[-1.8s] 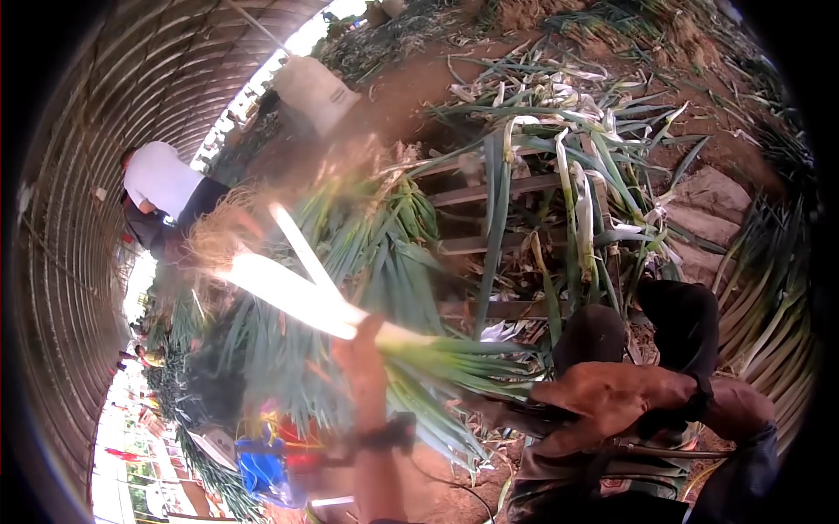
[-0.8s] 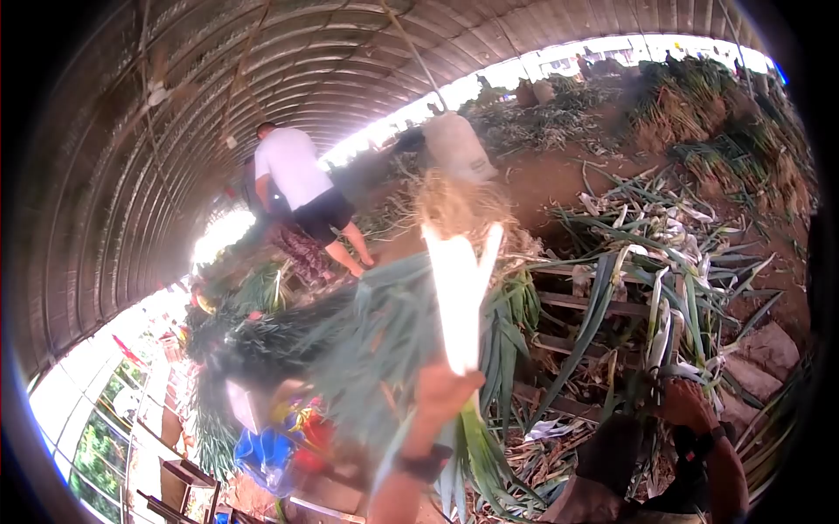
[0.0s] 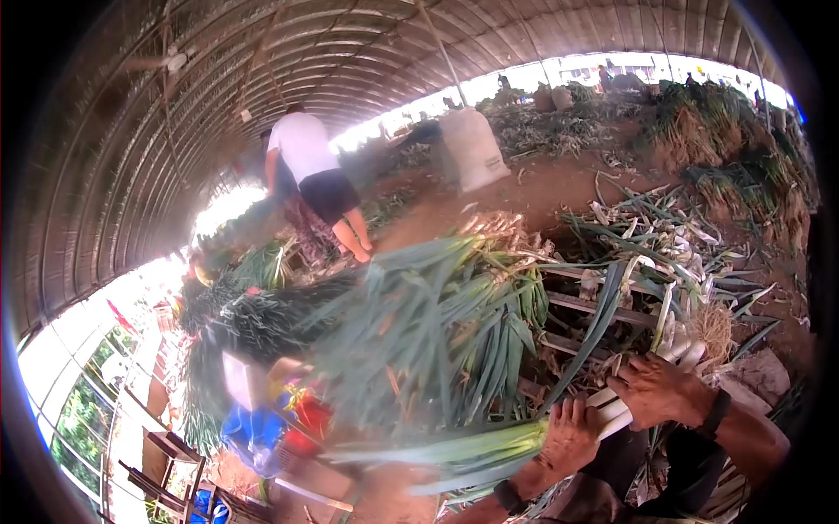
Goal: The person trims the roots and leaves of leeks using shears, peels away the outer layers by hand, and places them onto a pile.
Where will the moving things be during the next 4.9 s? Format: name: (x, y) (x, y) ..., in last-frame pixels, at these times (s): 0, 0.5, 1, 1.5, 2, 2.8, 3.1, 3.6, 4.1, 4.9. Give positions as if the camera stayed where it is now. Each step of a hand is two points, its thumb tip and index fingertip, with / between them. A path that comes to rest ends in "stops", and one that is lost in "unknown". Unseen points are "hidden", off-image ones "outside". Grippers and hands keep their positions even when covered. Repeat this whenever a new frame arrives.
bunch of peeled leeks: (577, 422) (621, 431) (772, 358) hidden hidden hidden hidden hidden hidden hidden
metal shears: hidden hidden hidden hidden hidden hidden hidden hidden (662, 395) (679, 415)
handful of leek peelings: (675, 331) (675, 331) (675, 331) (675, 331) (675, 331) (675, 331) (675, 331) (675, 331) (675, 331) (657, 350)
left hand: (592, 430)/(590, 414) (617, 433)/(620, 425) (751, 403)/(774, 357) (678, 382)/(683, 363) (659, 403)/(664, 385) (607, 419)/(615, 406) (574, 443)/(574, 432) (570, 406)/(553, 386) (625, 418)/(614, 399) (633, 425)/(622, 403)
right hand: (632, 427)/(620, 378) (658, 419)/(656, 407) (793, 376)/(801, 365) unknown

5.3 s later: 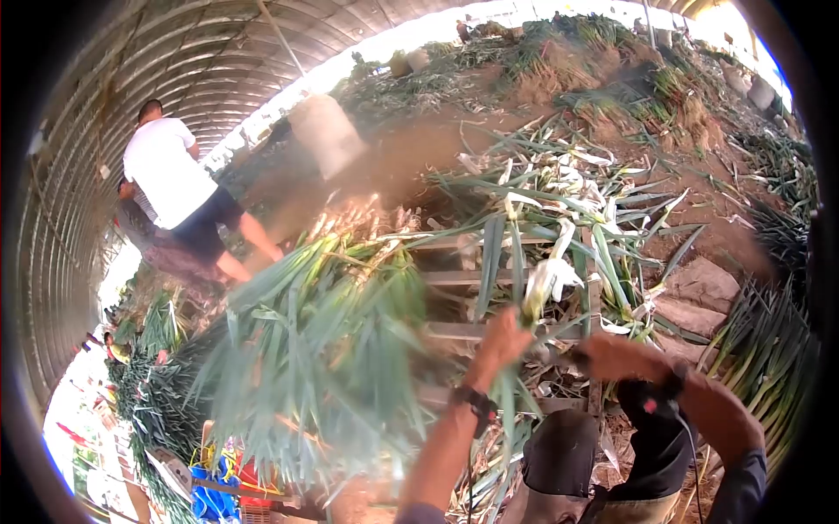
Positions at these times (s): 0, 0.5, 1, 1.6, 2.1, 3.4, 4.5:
metal shears: (566, 356) (576, 308) (592, 394) (581, 381) (563, 334) (541, 321) (576, 361)
handful of leek peelings: (535, 299) (572, 73) hidden hidden hidden hidden hidden
thick unpeeled leek: hidden hidden hidden hidden hidden (428, 269) (382, 279)
left hand: (528, 334)/(522, 306) (480, 379)/(471, 351) (501, 470)/(500, 465) (369, 421)/(365, 413) (341, 280)/(335, 277) (423, 262)/(418, 257) (489, 347)/(480, 344)
right hand: (580, 358)/(580, 360) (588, 325)/(589, 319) (611, 422)/(607, 403) (596, 408)/(595, 383) (591, 374)/(588, 353) (561, 359)/(562, 342) (591, 400)/(592, 382)

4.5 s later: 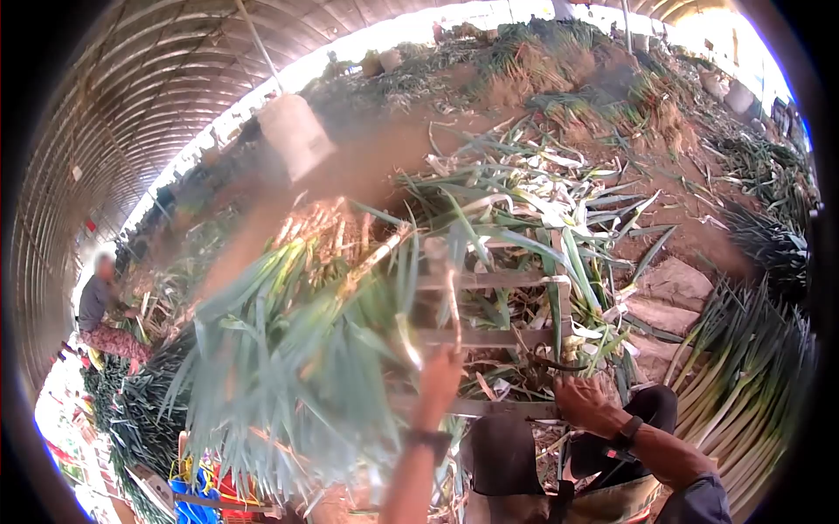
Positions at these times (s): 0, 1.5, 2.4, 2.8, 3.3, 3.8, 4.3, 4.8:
metal shears: (548, 365) (474, 426) (489, 385) (529, 378) (507, 390) (522, 393) (536, 395) (551, 398)
thin leek: (455, 321) (436, 386) (438, 394) (443, 388) (421, 385) (451, 414) (471, 406) (469, 452)
left hand: (459, 354)/(450, 351) (444, 414)/(441, 402) (443, 434)/(438, 417) (447, 411)/(435, 404) (427, 408)/(424, 404) (444, 435)/(449, 423) (459, 431)/(462, 413) (450, 474)/(450, 458)
right hand: (565, 403)/(565, 386) (497, 452)/(516, 430) (510, 411)/(525, 388) (548, 409)/(551, 364) (517, 402)/(512, 379) (457, 440)/(438, 385) (498, 380)/(489, 376) (602, 275)/(593, 282)

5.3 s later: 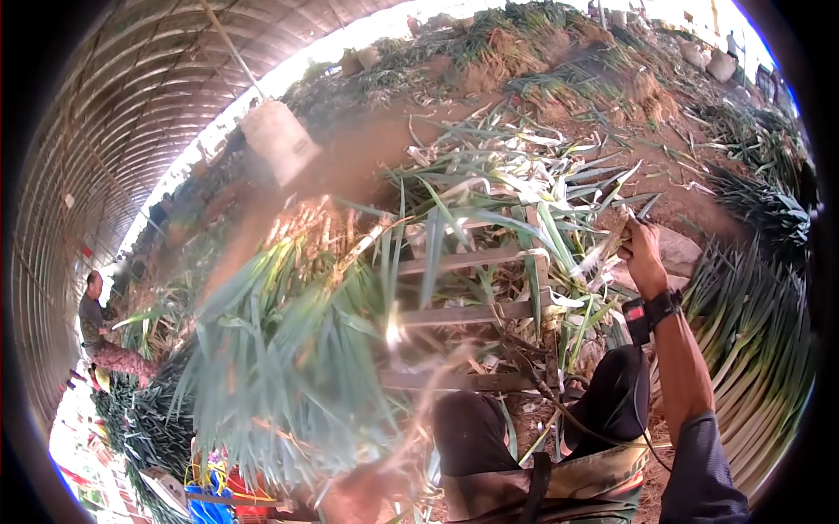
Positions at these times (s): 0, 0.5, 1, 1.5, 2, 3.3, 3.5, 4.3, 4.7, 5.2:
metal shears: (519, 358) (519, 358) (519, 358) (519, 358) hidden hidden hidden (495, 305) (485, 306) (459, 304)
thin leek: (413, 432) (428, 398) (435, 402) (409, 447) (409, 460) outside outside hidden hidden hidden
left hand: (382, 478)/(377, 464) (417, 427)/(414, 408) (422, 434)/(420, 413) (392, 485)/(388, 470) (396, 490)/(385, 478) outside outside (284, 382)/(244, 362) (246, 356)/(211, 335) (254, 352)/(249, 347)
right hand: (626, 218)/(624, 227) (481, 382)/(455, 368) (520, 309)/(513, 306) (595, 250)/(589, 235) (512, 351)/(504, 334) (530, 383)/(517, 351) (527, 370)/(498, 354) (527, 316)/(513, 311) (516, 338)/(515, 328) (493, 329)/(491, 310)

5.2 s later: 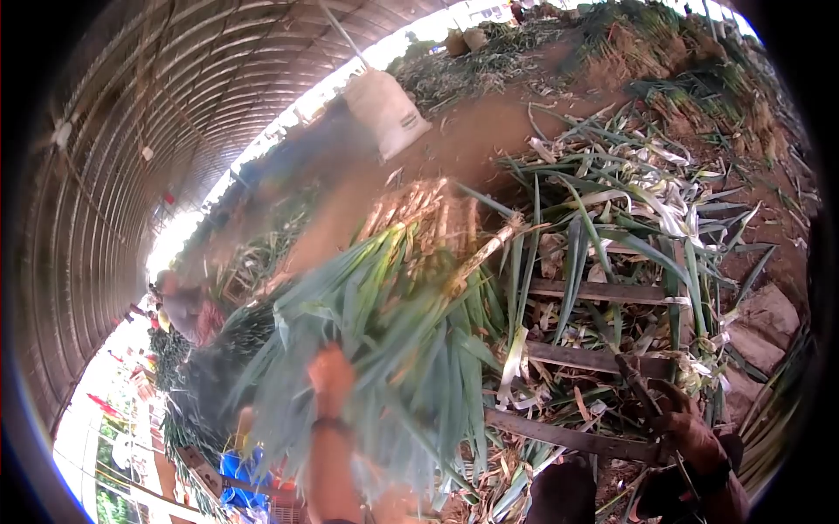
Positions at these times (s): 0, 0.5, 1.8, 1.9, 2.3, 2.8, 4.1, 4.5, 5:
metal shears: (632, 380) (653, 388) (639, 384) (640, 380) (644, 365) (634, 354) (665, 348) (669, 351) (680, 362)
thick unpeeled leek: (459, 280) (459, 280) (459, 280) (459, 280) (459, 280) (459, 280) (459, 280) (555, 349) (516, 318)
bunch of unpeeled leeks: hidden hidden (408, 325) (408, 325) (410, 281) (447, 270) (531, 292) (560, 306) (547, 289)
left hand: (341, 364)/(335, 356) (413, 386)/(409, 378) (429, 392)/(416, 390) (412, 344)/(390, 338) (421, 311)/(392, 297) (448, 294)/(425, 263) (539, 323)/(511, 323) (577, 351)/(558, 346) (555, 322)/(533, 330)
right hand: (665, 425)/(655, 387) (676, 428)/(661, 394) (667, 431)/(655, 388) (666, 431)/(656, 385) (669, 416)/(662, 378) (664, 403)/(659, 368) (692, 393)/(679, 363) (692, 402)/(682, 365) (698, 415)/(691, 376)

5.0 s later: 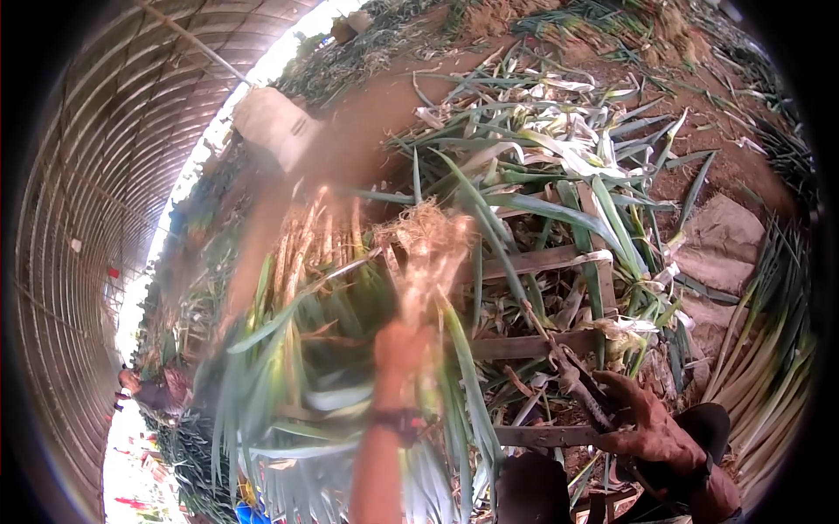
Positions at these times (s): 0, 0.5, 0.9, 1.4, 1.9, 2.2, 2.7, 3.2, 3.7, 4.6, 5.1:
metal shears: (572, 373) (627, 393) (609, 398) (577, 417) (574, 434) (577, 431) (594, 497) hidden hidden hidden hidden
thick unpeeled leek: (419, 314) (535, 327) (467, 313) (490, 379) (491, 376) (493, 373) (496, 416) (508, 425) (511, 288) (471, 349) (486, 367)
bunch of unpeeled leeks: (409, 299) (430, 335) (430, 335) (430, 335) (430, 335) (430, 335) (430, 335) (430, 335) hidden hidden hidden
left hand: (432, 328)/(413, 342) (549, 351)/(524, 357) (485, 337)/(457, 330) (476, 424)/(467, 411) (494, 440)/(471, 428) (495, 452)/(479, 430) outside/(468, 505) outside outside/(410, 506) (454, 429)/(426, 411) (482, 439)/(465, 446)
right hand: (600, 444)/(600, 377) (638, 456)/(635, 377) (630, 462)/(630, 385) (606, 468)/(606, 400) (596, 465)/(604, 416) (599, 454)/(601, 414) (623, 451)/(632, 419) (667, 471)/(678, 449) (651, 509)/(647, 477) (636, 491)/(657, 484) (606, 486)/(627, 480)

